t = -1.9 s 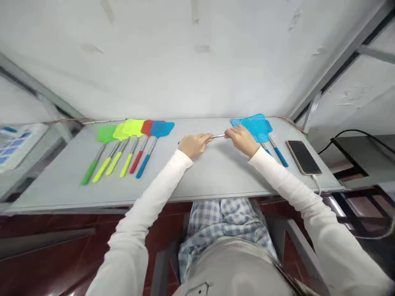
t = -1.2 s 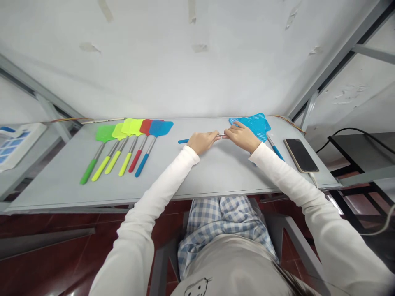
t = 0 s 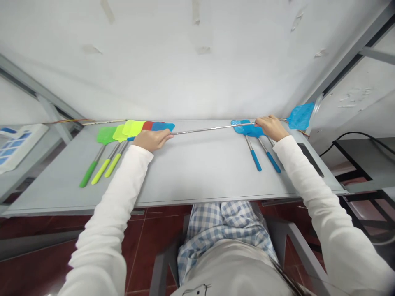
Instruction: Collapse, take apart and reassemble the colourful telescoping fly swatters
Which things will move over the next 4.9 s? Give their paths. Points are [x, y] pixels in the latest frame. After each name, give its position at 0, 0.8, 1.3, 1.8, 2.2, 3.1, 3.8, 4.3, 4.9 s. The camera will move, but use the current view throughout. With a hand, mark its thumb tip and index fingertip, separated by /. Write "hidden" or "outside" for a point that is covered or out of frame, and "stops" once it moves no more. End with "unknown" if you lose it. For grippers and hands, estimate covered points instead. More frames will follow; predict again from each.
blue telescoping fly swatter: [218, 127] [211, 130] [216, 127] [213, 131] [218, 140] [217, 130] [199, 117] [230, 141] [238, 141]
blue telescoping fly swatter: [153, 144] [153, 144] [153, 144] [153, 144] [153, 144] [153, 144] [153, 144] [153, 144] [170, 147]
left hand: [174, 135]/[167, 138] [161, 140]/[158, 141] [185, 137]/[180, 137] [185, 136]/[179, 138] [210, 142]/[202, 142] [217, 133]/[210, 132] [212, 121]/[216, 123] [178, 146]/[172, 140] [168, 152]/[168, 149]

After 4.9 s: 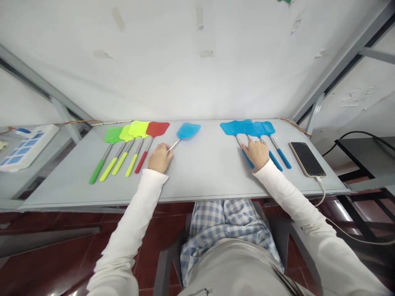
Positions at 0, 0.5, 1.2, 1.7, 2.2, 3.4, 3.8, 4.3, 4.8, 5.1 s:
blue telescoping fly swatter: [173, 146] [220, 131] [213, 126] [209, 128] [218, 131] [218, 134] [208, 132] [215, 132] [221, 135] [216, 126]
left hand: [171, 151]/[171, 149] [220, 135]/[219, 130] [182, 126]/[180, 132] [176, 125]/[173, 134] [181, 126]/[177, 135] [208, 128]/[206, 135] [198, 126]/[196, 136] [211, 128]/[208, 136] [215, 138]/[215, 137] [190, 130]/[190, 130]
right hand: [241, 144]/[246, 145] [227, 133]/[224, 133] [251, 122]/[250, 119] [248, 126]/[247, 125] [242, 130]/[239, 130] [224, 136]/[223, 134] [235, 126]/[237, 123] [234, 128]/[234, 123] [227, 136]/[227, 136] [244, 124]/[244, 126]

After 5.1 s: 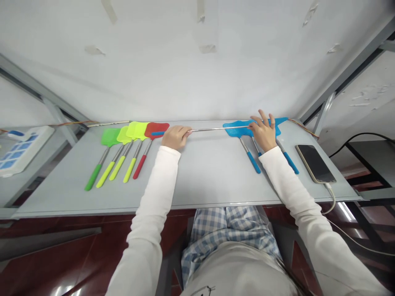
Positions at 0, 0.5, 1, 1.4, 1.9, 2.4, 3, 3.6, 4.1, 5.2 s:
blue telescoping fly swatter: [218, 128] [230, 136] [222, 126] [227, 127] [216, 129] [217, 131] [208, 135] [227, 131] [229, 131] [223, 139]
left hand: [191, 132]/[190, 131] [215, 137]/[212, 136] [182, 129]/[182, 129] [176, 126]/[176, 135] [169, 124]/[170, 135] [186, 125]/[185, 137] [187, 126]/[187, 138] [201, 134]/[198, 137] [202, 136]/[199, 139] [221, 152]/[223, 157]
right hand: [249, 125]/[248, 128] [227, 137]/[228, 136] [245, 125]/[244, 128] [250, 126]/[249, 125] [259, 124]/[257, 127] [244, 130]/[243, 123] [249, 124]/[264, 113] [258, 120]/[266, 115] [260, 121]/[265, 120] [242, 144]/[244, 141]

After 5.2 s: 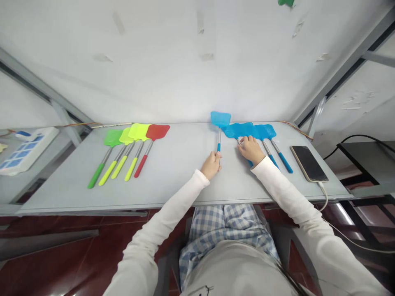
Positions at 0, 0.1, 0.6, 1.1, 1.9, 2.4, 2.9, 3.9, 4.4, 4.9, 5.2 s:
blue telescoping fly swatter: [220, 139] [220, 145] [238, 147] [243, 147] stops
red telescoping fly swatter: [149, 149] [149, 149] [149, 149] [147, 151] [213, 142] [224, 140] [232, 140] [230, 136] [221, 135] [223, 134] [210, 141]
left hand: [219, 153]/[221, 158] [223, 155]/[225, 161] [244, 160]/[238, 162] [159, 153]/[151, 149] [203, 146]/[205, 142] [225, 142]/[221, 142] [217, 143]/[214, 143] [189, 141]/[183, 144] [173, 137]/[172, 143] [183, 135]/[182, 144] [202, 137]/[198, 146]
right hand: [239, 145]/[241, 143] [242, 148]/[244, 143] [243, 147]/[245, 142] [239, 157]/[238, 148] [230, 146]/[223, 136] [230, 141]/[226, 140] [233, 139]/[233, 139] [250, 134]/[251, 134] [255, 131]/[256, 132] [251, 130]/[250, 131] [233, 139]/[233, 138]

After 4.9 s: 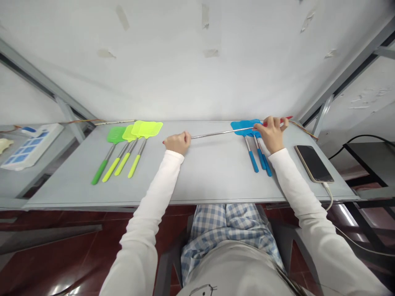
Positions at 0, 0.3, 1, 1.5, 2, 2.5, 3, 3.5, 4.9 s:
red telescoping fly swatter: [226, 132] [213, 139] [233, 134] [229, 142] [226, 138] [236, 141] [239, 135] [225, 132] [222, 137]
left hand: [186, 132]/[185, 141] [205, 135]/[201, 143] [195, 134]/[193, 143] [219, 142]/[212, 143] [214, 142]/[208, 144] [212, 142]/[205, 143] [207, 139]/[198, 141] [179, 133]/[172, 141] [203, 132]/[201, 143]
right hand: [255, 128]/[254, 129] [236, 137]/[236, 136] [246, 133]/[246, 134] [230, 142]/[232, 142] [236, 138]/[235, 138] [232, 141]/[232, 140] [234, 137]/[235, 137] [253, 129]/[253, 130] [234, 136]/[233, 139]

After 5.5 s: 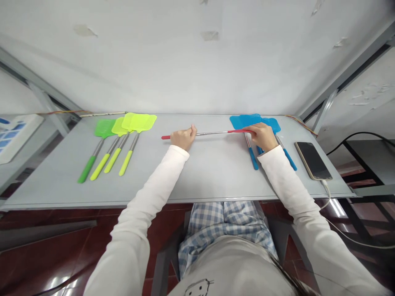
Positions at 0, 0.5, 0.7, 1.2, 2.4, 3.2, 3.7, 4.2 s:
red telescoping fly swatter: [213, 133] [210, 142] [219, 139] [224, 135] [245, 141] stops
neon yellow telescoping fly swatter: [134, 143] [134, 143] [134, 143] [134, 143] hidden [222, 133] [223, 136] [219, 127]
left hand: [192, 127]/[191, 137] [210, 134]/[209, 144] [208, 137]/[207, 142] [221, 144]/[221, 148] unknown
right hand: [252, 132]/[242, 130] [238, 141]/[229, 140] [244, 134]/[240, 133] [252, 122]/[256, 115] [239, 148]/[235, 144] [231, 134]/[229, 134] [227, 135]/[226, 136] [248, 125]/[246, 126]

